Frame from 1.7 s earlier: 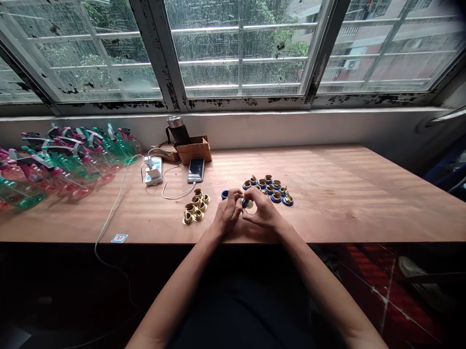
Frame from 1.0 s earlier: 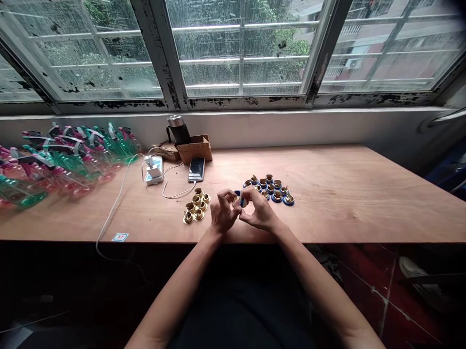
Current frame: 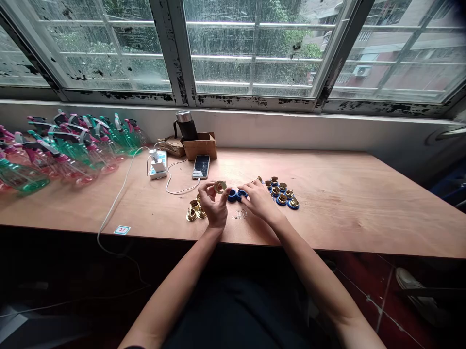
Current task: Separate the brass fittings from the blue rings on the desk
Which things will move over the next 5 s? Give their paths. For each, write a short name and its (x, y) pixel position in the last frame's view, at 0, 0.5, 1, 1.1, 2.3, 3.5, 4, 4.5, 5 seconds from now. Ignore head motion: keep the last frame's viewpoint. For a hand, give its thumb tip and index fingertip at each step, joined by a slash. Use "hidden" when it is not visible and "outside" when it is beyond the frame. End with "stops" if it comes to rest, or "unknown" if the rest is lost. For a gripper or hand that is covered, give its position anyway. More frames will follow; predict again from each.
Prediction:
brass fitting: (220, 186) (226, 185) hidden hidden (245, 199) (209, 187) hidden hidden hidden
left hand: (231, 188)/(214, 184) (233, 189)/(223, 180) (241, 192)/(246, 183) (242, 194)/(249, 185) (245, 198)/(247, 199) (218, 187)/(211, 184) unknown
right hand: (242, 196)/(237, 190) (241, 197)/(236, 188) (243, 206)/(241, 201) (243, 206)/(242, 202) (248, 203)/(253, 206) (241, 216)/(242, 216) (239, 217)/(241, 216) (240, 218)/(239, 218) (246, 208)/(244, 198)

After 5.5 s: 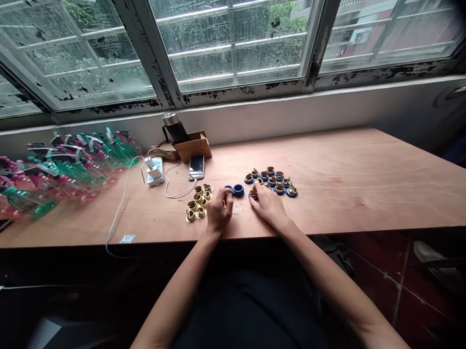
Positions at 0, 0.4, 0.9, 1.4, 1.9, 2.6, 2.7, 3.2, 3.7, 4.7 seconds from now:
brass fitting: (253, 193) (252, 184) (247, 190) (246, 191) (246, 192) (247, 194) (247, 194) (247, 193) (247, 193) (244, 190)
blue ring: (253, 197) (247, 185) (242, 188) (242, 190) (242, 191) hidden hidden hidden hidden hidden
left hand: (230, 195)/(233, 194) (240, 188)/(242, 187) (241, 192)/(242, 192) (241, 191)/(242, 193) (240, 190)/(241, 195) (244, 192)/(243, 198) (245, 193)/(244, 198) (245, 193)/(245, 197) (248, 194)/(246, 198) (247, 193)/(243, 188)
right hand: (252, 197)/(253, 191) (250, 190)/(251, 187) (242, 198)/(245, 187) (244, 197)/(239, 186) (244, 197)/(238, 186) (246, 199)/(240, 187) (245, 200)/(241, 188) stops

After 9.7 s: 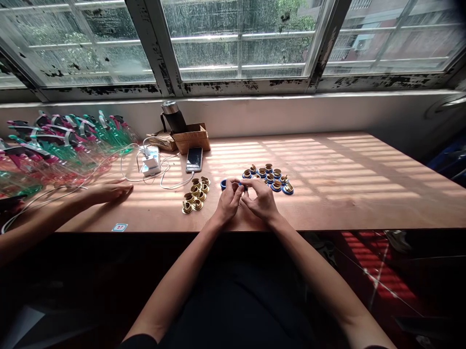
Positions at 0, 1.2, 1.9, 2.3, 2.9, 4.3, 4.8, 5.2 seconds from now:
brass fitting: (242, 185) (242, 184) (240, 184) (241, 185) (238, 182) (197, 170) (202, 175) (217, 180)
blue ring: (245, 187) (244, 185) (243, 185) (244, 188) (243, 186) (225, 183) stops
left hand: (243, 187)/(241, 183) (243, 187)/(241, 183) (240, 187)/(240, 181) (241, 188)/(243, 182) (239, 186)/(238, 177) (189, 163)/(198, 165) (189, 162)/(203, 178) (216, 167)/(217, 182)
right hand: (247, 192)/(239, 183) (247, 191)/(242, 180) (241, 191)/(240, 181) (238, 192)/(243, 184) (239, 190)/(244, 180) (222, 187)/(219, 179) (222, 187)/(221, 179) (224, 182)/(222, 175)

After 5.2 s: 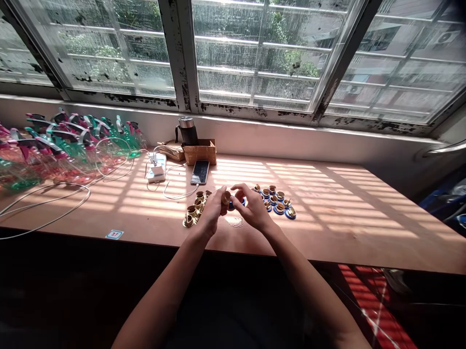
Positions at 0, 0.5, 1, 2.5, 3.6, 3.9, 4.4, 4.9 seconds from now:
brass fitting: (226, 197) (248, 208) (248, 207) (214, 195) (217, 199) stops
blue ring: (268, 208) (268, 208) (268, 208) (268, 208) (268, 208) (268, 208) (267, 210) (254, 205)
left hand: (227, 184)/(225, 198) (253, 200)/(247, 212) (252, 200)/(247, 209) (218, 197)/(220, 190) (218, 200)/(220, 195) (217, 200)/(220, 195) (218, 187)/(220, 183) (248, 206)/(249, 201)
right hand: (232, 199)/(231, 192) (251, 210)/(250, 206) (249, 206)/(249, 212) (242, 224)/(243, 225) (245, 219)/(243, 217) (264, 209)/(268, 199) (264, 210)/(270, 202) (251, 210)/(254, 202)

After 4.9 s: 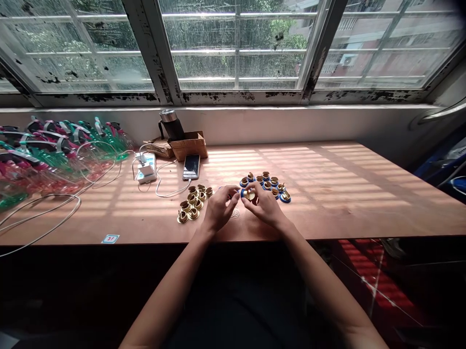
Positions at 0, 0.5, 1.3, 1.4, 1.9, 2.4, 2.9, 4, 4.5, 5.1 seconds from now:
left hand: (239, 195)/(240, 190) (239, 198)/(240, 199) (238, 197)/(239, 202) (238, 197)/(239, 202) (238, 198)/(238, 203) (238, 197)/(238, 203) (240, 197)/(239, 203) (244, 201)/(243, 204) stops
right hand: (243, 199)/(246, 191) (240, 203)/(242, 191) (241, 204)/(239, 192) (240, 205)/(239, 192) (240, 205)/(238, 194) (240, 204)/(238, 193) (241, 205)/(238, 194) stops

